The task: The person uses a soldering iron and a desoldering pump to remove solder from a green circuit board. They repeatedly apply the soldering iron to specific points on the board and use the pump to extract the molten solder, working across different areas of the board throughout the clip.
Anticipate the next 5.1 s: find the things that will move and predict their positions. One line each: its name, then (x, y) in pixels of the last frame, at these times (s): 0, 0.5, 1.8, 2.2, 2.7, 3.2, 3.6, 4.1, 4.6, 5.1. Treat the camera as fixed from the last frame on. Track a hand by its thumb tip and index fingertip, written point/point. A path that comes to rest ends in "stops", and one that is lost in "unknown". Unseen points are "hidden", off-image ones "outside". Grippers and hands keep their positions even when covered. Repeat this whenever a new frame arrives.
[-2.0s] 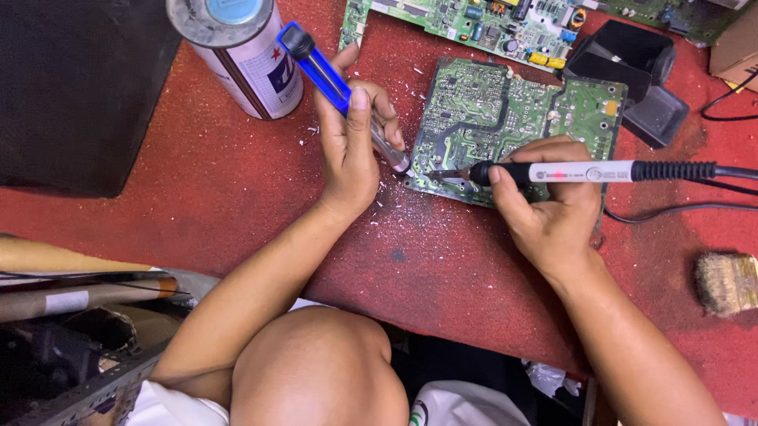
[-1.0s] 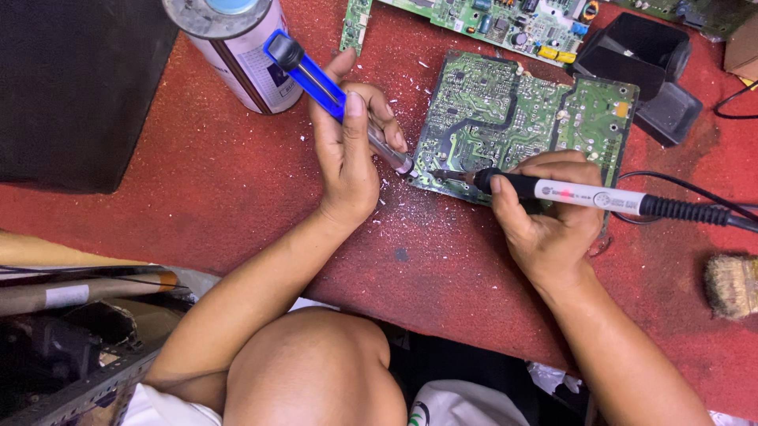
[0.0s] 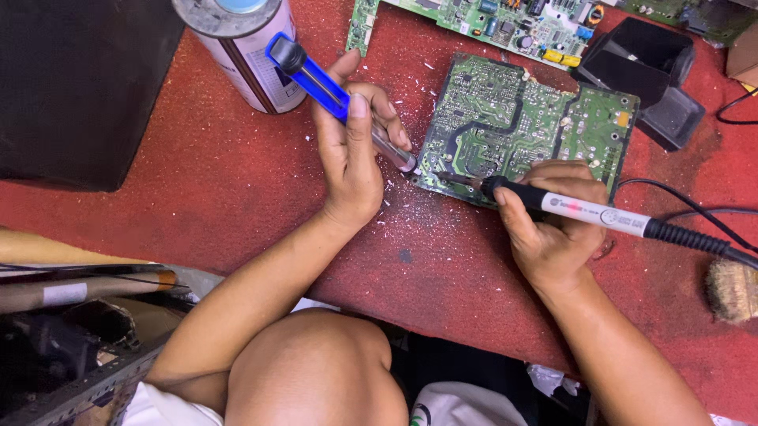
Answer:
blue and silver desoldering pump: (343, 104) (343, 104) (358, 99) (356, 100) (423, 120) (472, 114) (463, 116) (364, 116) (351, 83) (378, 91)
white and black soldering iron: (573, 207) (568, 217) (589, 194) (590, 194) (638, 172) (654, 171) (657, 169) (656, 174) (638, 172) (613, 175)
left hand: (357, 102)/(352, 61) (358, 101)/(354, 61) (368, 95)/(363, 54) (366, 93)/(362, 54) (453, 133)/(458, 105) (499, 127)/(505, 85) (499, 136)/(498, 114) (346, 88)/(396, 148) (330, 46)/(336, 2) (372, 76)/(390, 48)
right hand: (503, 188)/(541, 188) (500, 193)/(531, 191) (526, 177)/(545, 179) (527, 177)/(547, 179) (599, 151)/(612, 164) (609, 147)/(621, 158) (608, 145)/(624, 153) (612, 148)/(627, 159) (584, 152)/(604, 156) (556, 161)/(572, 164)

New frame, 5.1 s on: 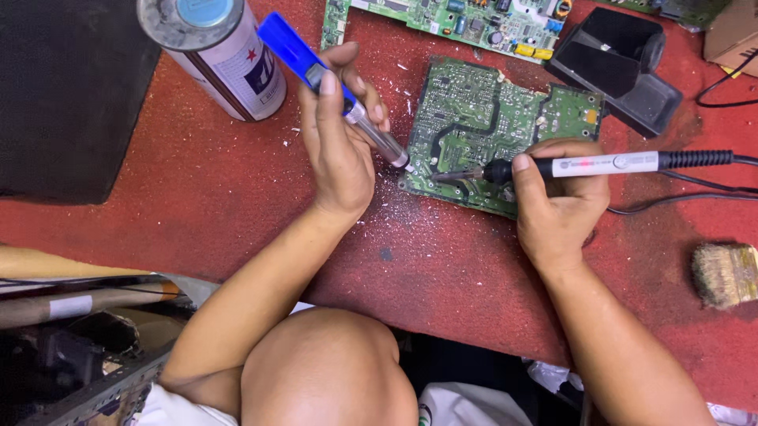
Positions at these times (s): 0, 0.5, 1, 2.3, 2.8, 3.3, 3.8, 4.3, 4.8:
blue and silver desoldering pump: (339, 95) (336, 97) (335, 97) (336, 90) (326, 95) (322, 95) (319, 97) (326, 98) (327, 96)
white and black soldering iron: (580, 166) (575, 172) (575, 176) (533, 191) (534, 194) (539, 195) (541, 204) (547, 198) (553, 187)
left hand: (330, 81)/(348, 52) (329, 84)/(345, 56) (329, 84)/(342, 53) (334, 79)/(349, 49) (312, 79)/(323, 41) (305, 80)/(321, 44) (305, 83)/(321, 47) (313, 84)/(328, 49) (315, 86)/(330, 49)
right hand: (524, 154)/(540, 156) (517, 157)/(538, 160) (517, 160)/(538, 163) (469, 172)/(494, 171) (469, 175)/(495, 172) (473, 176)/(499, 173) (475, 182)/(502, 179) (477, 179)/(504, 174) (484, 173)/(512, 172)

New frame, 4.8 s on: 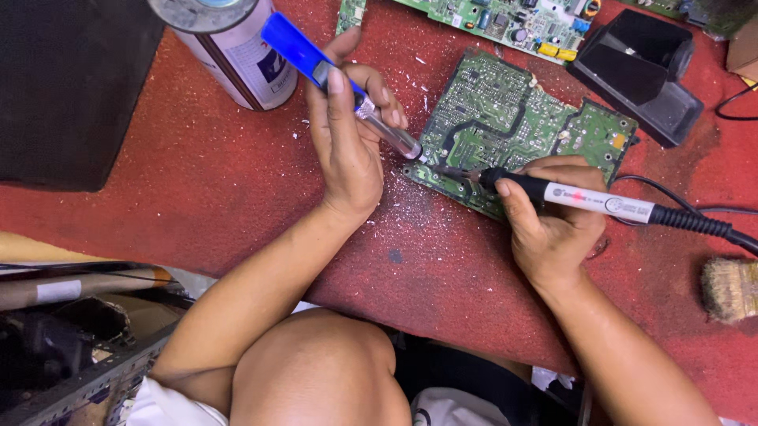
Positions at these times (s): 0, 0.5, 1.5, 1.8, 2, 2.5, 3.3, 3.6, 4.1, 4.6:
blue and silver desoldering pump: (346, 89) (340, 89) (403, 95) (484, 132) (388, 95) (328, 75) (365, 93) stops
white and black soldering iron: (577, 196) (573, 204) (632, 171) (677, 162) (660, 165) (609, 179) (594, 190) (592, 193) stops
left hand: (335, 78)/(352, 38) (328, 77)/(347, 35) (438, 109)/(438, 63) (498, 148)/(506, 88) (421, 106)/(425, 61) (317, 52)/(340, 33) (353, 80)/(381, 53) stops
right hand: (504, 178)/(534, 179) (501, 181)/(527, 178) (572, 148)/(592, 157) (624, 131)/(640, 145) (601, 137)/(620, 147) (542, 161)/(563, 164) (526, 169)/(548, 173) (524, 171)/(549, 174) stops

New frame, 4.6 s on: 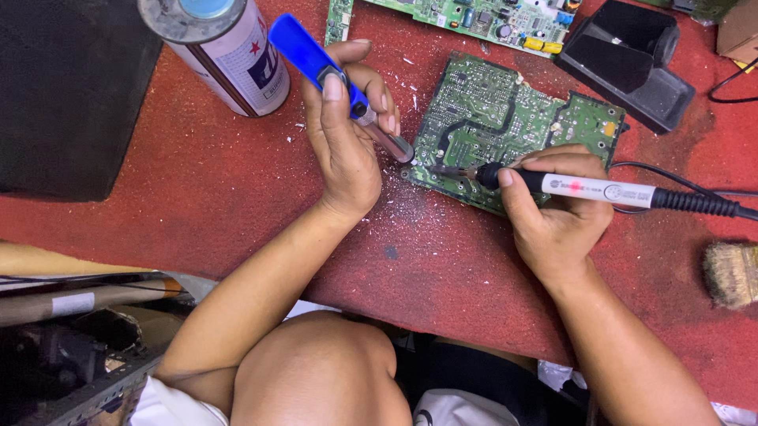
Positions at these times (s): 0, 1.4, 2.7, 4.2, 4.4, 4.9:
blue and silver desoldering pump: (346, 93) (337, 95) (332, 92) (298, 89) (311, 95) (322, 81)
white and black soldering iron: (576, 186) (540, 176) (558, 175) (621, 148) (598, 154) (588, 163)
left hand: (334, 81)/(360, 55) (321, 85)/(348, 60) (308, 81)/(341, 56) (235, 83)/(328, 95) (278, 67)/(341, 93) (294, 63)/(319, 31)
right hand: (506, 166)/(532, 166) (468, 163)/(494, 159) (487, 165)/(512, 160) (551, 136)/(572, 133) (527, 150)/(550, 144) (514, 157)/(539, 149)

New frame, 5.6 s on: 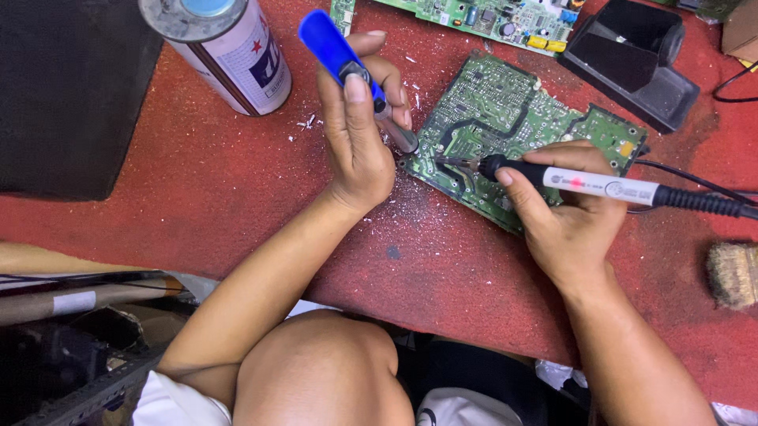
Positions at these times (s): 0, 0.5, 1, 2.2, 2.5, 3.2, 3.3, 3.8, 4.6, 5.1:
white and black soldering iron: (577, 181) (570, 180) (556, 179) (556, 169) (558, 168) (558, 180) (557, 182) (545, 205) (553, 207) (558, 208)
left hand: (353, 83)/(375, 45) (353, 80)/(377, 42) (358, 79)/(383, 42) (364, 77)/(386, 41) (361, 78)/(384, 42) (360, 82)/(382, 44) (364, 84)/(388, 46) (368, 90)/(391, 50) stops
right hand: (504, 168)/(534, 158) (500, 168)/(527, 159) (485, 166)/(513, 157) (483, 160)/(508, 149) (484, 158)/(510, 147) (484, 163)/(518, 161) (484, 162)/(519, 165) (478, 164)/(517, 188) (491, 169)/(522, 185) (496, 170)/(521, 188)

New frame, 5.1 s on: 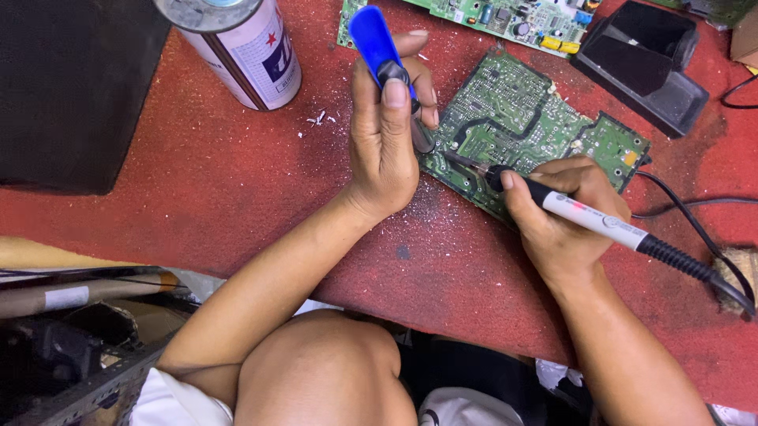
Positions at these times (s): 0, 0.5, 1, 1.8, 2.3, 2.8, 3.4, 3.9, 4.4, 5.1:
blue and silver desoldering pump: (399, 85) (399, 85) (391, 74) (368, 71) (364, 74) (366, 75) (367, 77) (420, 73) (408, 67) (345, 66)
white and black soldering iron: (574, 211) (575, 211) (590, 155) (587, 126) (585, 132) (591, 132) (593, 133) (640, 123) (650, 146) (619, 156)
left hand: (394, 87)/(416, 42) (395, 86)/(415, 43) (381, 71)/(405, 32) (352, 62)/(375, 25) (366, 64)/(374, 26) (365, 65)/(376, 30) (365, 69)/(377, 34) (452, 85)/(453, 35) (441, 74)/(439, 25) (333, 41)/(337, 2)
right hand: (512, 171)/(536, 190) (512, 170)/(538, 188) (502, 151)/(536, 144) (497, 135)/(523, 126) (497, 138)/(523, 128) (503, 139)/(526, 127) (505, 135)/(530, 133) (560, 117)/(577, 119) (573, 132)/(586, 137) (540, 146)/(557, 145)

